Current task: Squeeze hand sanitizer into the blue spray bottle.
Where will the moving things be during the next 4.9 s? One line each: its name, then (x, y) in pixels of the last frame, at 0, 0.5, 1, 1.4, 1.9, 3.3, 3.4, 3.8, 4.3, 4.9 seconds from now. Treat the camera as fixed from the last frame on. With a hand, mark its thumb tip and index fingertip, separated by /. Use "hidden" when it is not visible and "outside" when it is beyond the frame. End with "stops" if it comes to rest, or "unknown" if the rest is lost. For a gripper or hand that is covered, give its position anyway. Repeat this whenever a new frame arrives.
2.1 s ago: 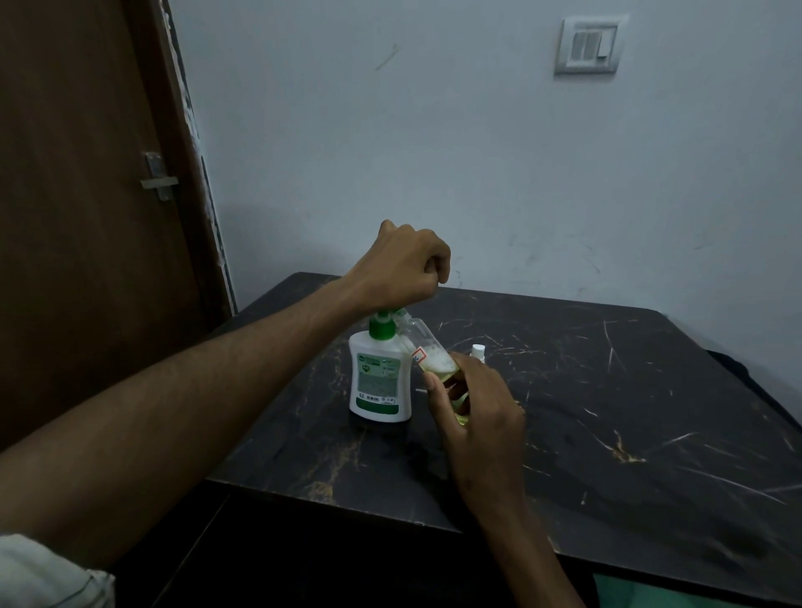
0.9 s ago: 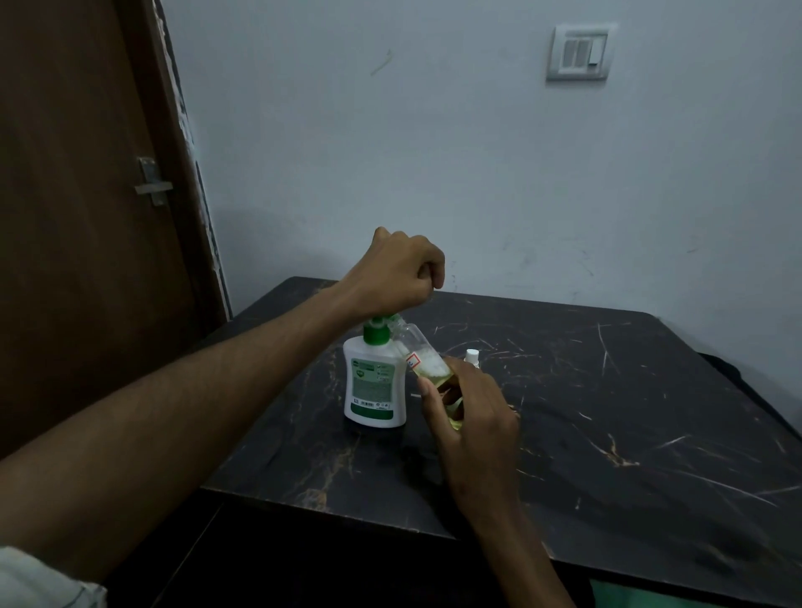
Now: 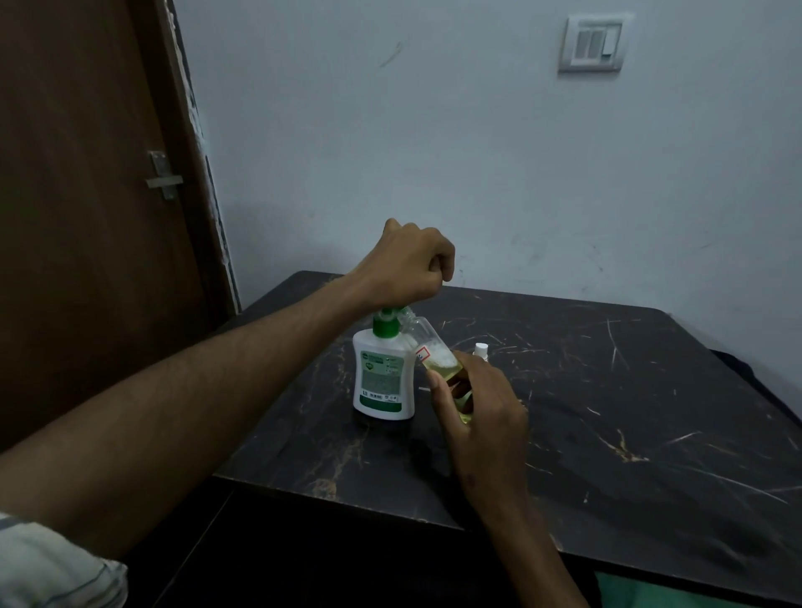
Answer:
right hand: (436, 376)/(447, 355) (436, 374)/(447, 357) (437, 375)/(448, 356) (434, 375)/(447, 357) (431, 377)/(446, 356) (436, 376)/(449, 357) (435, 375)/(449, 355) (429, 378)/(456, 338) (433, 381)/(455, 339) (435, 378)/(451, 347)

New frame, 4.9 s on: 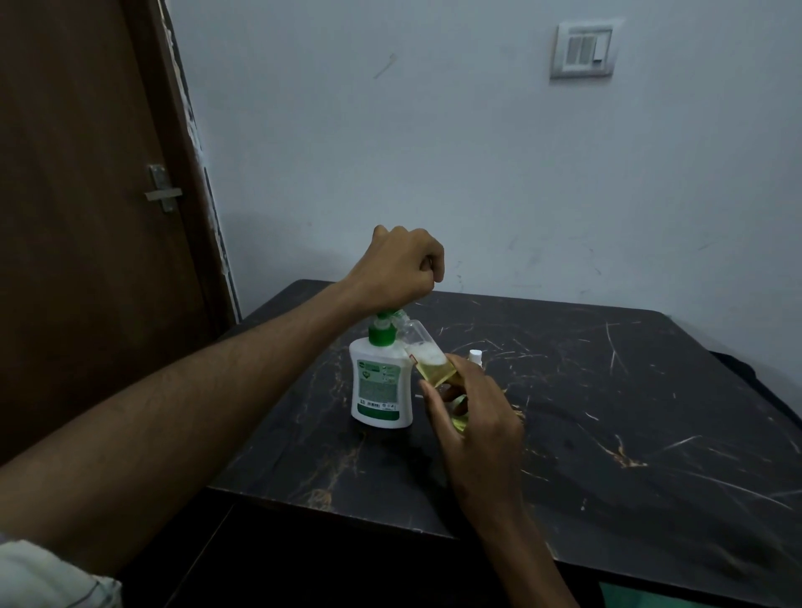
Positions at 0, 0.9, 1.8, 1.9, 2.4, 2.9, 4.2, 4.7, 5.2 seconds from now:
right hand: (428, 387)/(444, 355) (427, 388)/(441, 359) (424, 389)/(436, 365) stops

